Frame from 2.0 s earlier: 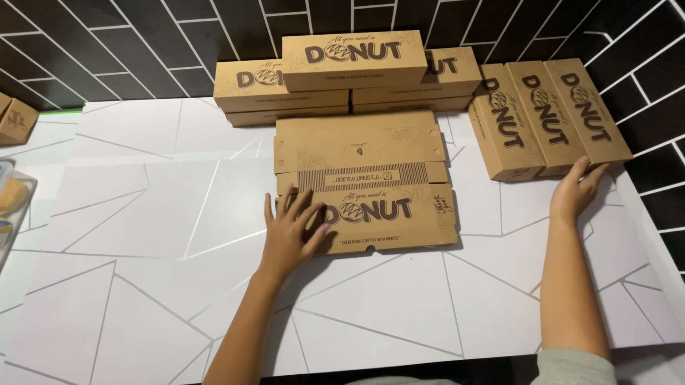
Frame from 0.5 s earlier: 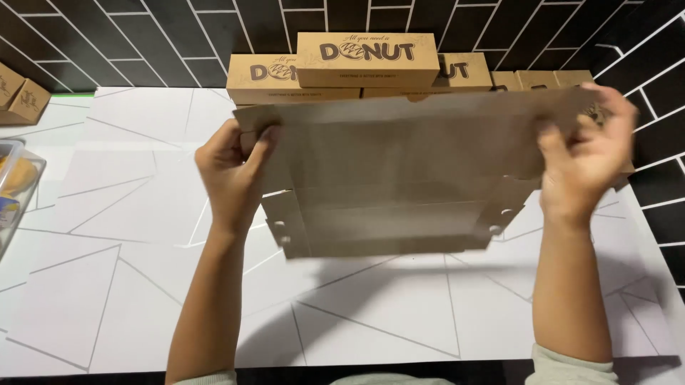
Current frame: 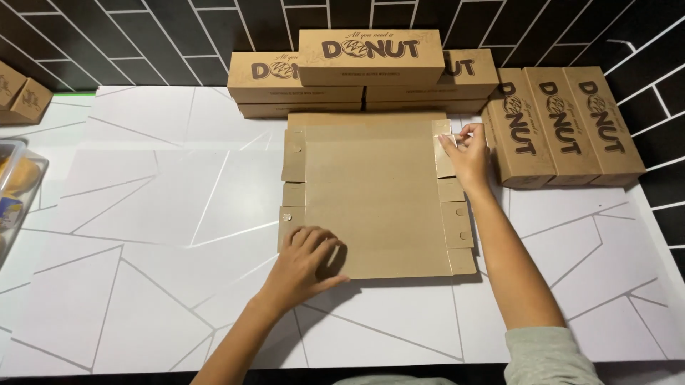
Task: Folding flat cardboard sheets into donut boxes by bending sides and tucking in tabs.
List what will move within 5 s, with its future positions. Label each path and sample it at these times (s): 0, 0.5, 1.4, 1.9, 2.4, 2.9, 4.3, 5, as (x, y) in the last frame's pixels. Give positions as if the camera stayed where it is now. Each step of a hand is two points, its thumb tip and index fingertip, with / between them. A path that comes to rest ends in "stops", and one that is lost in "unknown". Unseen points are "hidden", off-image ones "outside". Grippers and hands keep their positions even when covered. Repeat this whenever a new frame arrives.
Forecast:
brown cardboard donut box blank: (375, 200) (374, 198) (370, 195) (371, 193) (369, 182) (364, 173) stops
left hand: (352, 278)/(339, 245) (299, 263)/(267, 238) (305, 269)/(298, 247) (304, 259)/(291, 229) (299, 241)/(291, 213) (299, 225)/(297, 202) (296, 229)/(293, 204) (373, 229)/(380, 214)
right hand: (441, 137)/(462, 137) (471, 248)/(479, 255) (452, 259)/(456, 248) (446, 262)/(461, 243) (454, 233)/(461, 205) (435, 225)/(438, 196) (440, 202)/(437, 195) (439, 204)/(437, 193)

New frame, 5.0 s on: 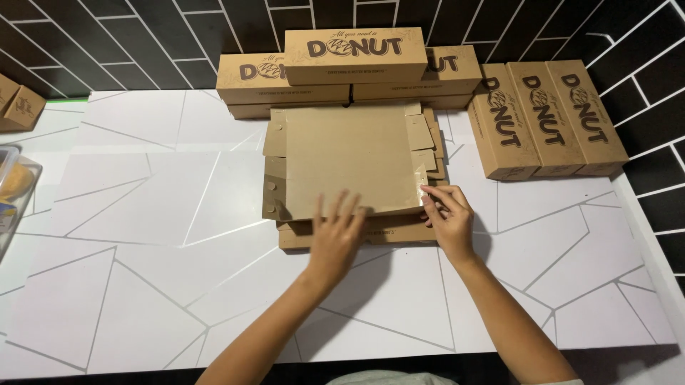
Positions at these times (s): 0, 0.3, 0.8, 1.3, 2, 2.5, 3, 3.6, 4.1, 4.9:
left hand: (361, 225)/(368, 209) (421, 212)/(420, 203) (419, 210)/(425, 203) (416, 212)/(420, 195) (416, 212)/(421, 198) (418, 214)/(422, 198) (419, 214)/(425, 206) (419, 213)/(422, 210) (417, 212)/(419, 205) (265, 193)/(264, 185)
right hand: (425, 198)/(423, 187) (433, 194)/(425, 186) (439, 196)/(436, 185) (433, 197)/(433, 185) (436, 195)/(444, 186) (434, 192)/(435, 189) (430, 199)/(430, 191) (426, 206)/(426, 193) (430, 212)/(434, 196) (410, 212)/(416, 198)

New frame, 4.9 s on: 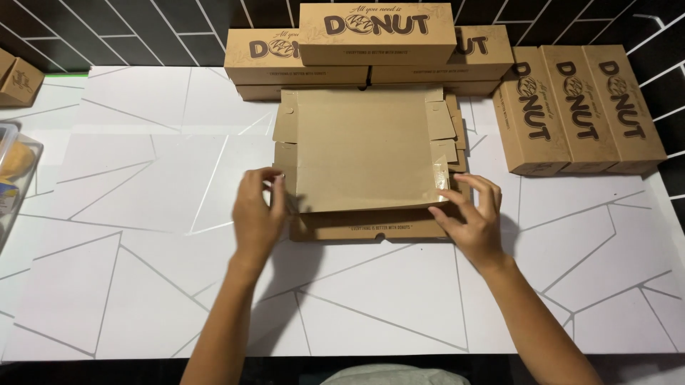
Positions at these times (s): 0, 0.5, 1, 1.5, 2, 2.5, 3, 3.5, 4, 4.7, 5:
brown cardboard donut box blank: (365, 157) (375, 152) (376, 150) (376, 150) (376, 150) (381, 152) (382, 152) (379, 152) (380, 152) (381, 153) (386, 153)
left hand: (278, 181)/(277, 171) (311, 180)/(309, 189) (308, 184)/(311, 196) (313, 188)/(312, 194) (319, 191)/(306, 184) (297, 146)/(275, 162) (292, 126)/(315, 145) (324, 152)/(295, 151) (307, 148)/(280, 125) (320, 148)/(304, 147) (325, 150)/(311, 137)
right hand: (431, 205)/(439, 191) (325, 204)/(315, 180) (322, 206)/(311, 187) (327, 205)/(315, 187) (333, 212)/(323, 201) (491, 147)/(491, 148) (472, 138)/(454, 143) (440, 145)/(460, 148) (442, 141)/(473, 123) (456, 141)/(461, 143) (456, 140)/(460, 128)

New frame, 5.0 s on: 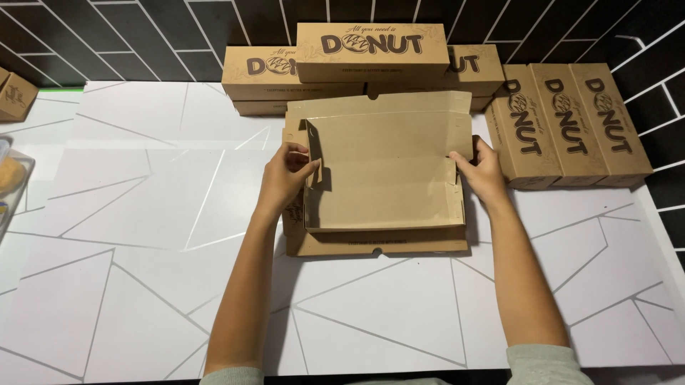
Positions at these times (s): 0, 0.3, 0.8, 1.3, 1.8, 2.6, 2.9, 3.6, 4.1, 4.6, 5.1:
brown cardboard donut box blank: (382, 168) (381, 173) (386, 162) (385, 158) (380, 156) (370, 150) (372, 152) (364, 146) (360, 146) (340, 157) (338, 158)
left hand: (321, 165)/(307, 153) (310, 159)/(310, 146) (320, 144)/(309, 139) (320, 144)/(310, 147) (307, 145)/(310, 157) (300, 142)/(297, 147) (303, 146)/(296, 143) (289, 142)/(296, 154) (294, 143)/(290, 125) (405, 174)/(411, 166) (408, 178)/(406, 171)
right hand: (450, 154)/(454, 143) (455, 144)/(458, 132) (464, 146)/(457, 146) (452, 149)/(441, 147) (449, 149)/(449, 152) (441, 161)/(440, 151) (440, 162)/(438, 149) (434, 150)/(435, 154) (426, 157)/(432, 147) (409, 163)/(408, 160) (416, 165)/(420, 163)

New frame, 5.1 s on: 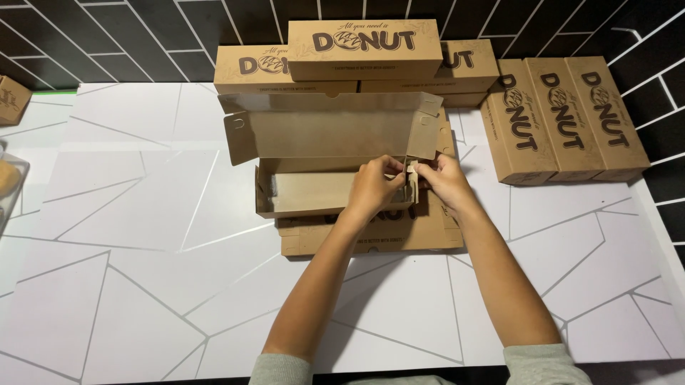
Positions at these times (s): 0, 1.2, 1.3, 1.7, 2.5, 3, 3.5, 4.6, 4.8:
brown cardboard donut box blank: (334, 158) (336, 158) (336, 158) (336, 158) (370, 151) (375, 151) (381, 152) (381, 157) (381, 158)
left hand: (404, 178)/(402, 170) (401, 178)/(405, 170) (402, 178)/(405, 171) (403, 178)/(403, 175) (278, 165)/(275, 185) (305, 176)/(296, 177) (312, 171)/(302, 176) (313, 173)/(309, 175) (320, 172)/(309, 168)
right hand: (413, 165)/(416, 162) (410, 164)/(411, 167) (407, 163)/(409, 168) (412, 165)/(415, 164) (442, 161)/(449, 155) (428, 151)/(429, 136) (318, 175)/(305, 156) (323, 181)/(309, 160) (325, 178)/(307, 159)

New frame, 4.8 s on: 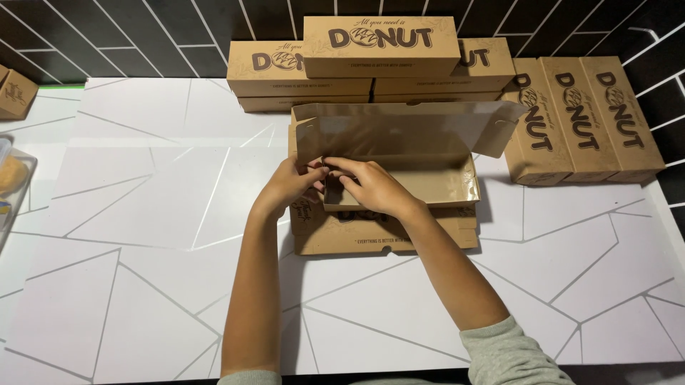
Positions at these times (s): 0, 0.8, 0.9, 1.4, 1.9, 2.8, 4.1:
brown cardboard donut box blank: (398, 157) (374, 147) (373, 145) (321, 156) (297, 165) (297, 170) (298, 171)
left hand: (336, 171)/(323, 166) (296, 166)/(295, 161) (296, 166)/(293, 159) (363, 153)/(353, 153) (372, 161)/(366, 158) (378, 164)/(372, 162) (373, 160)/(373, 156)
right hand: (343, 177)/(324, 158) (489, 130)/(512, 92) (483, 129)/(500, 91) (425, 141)/(416, 122) (387, 153)/(394, 131) (389, 159)/(389, 150) (390, 157)/(393, 150)

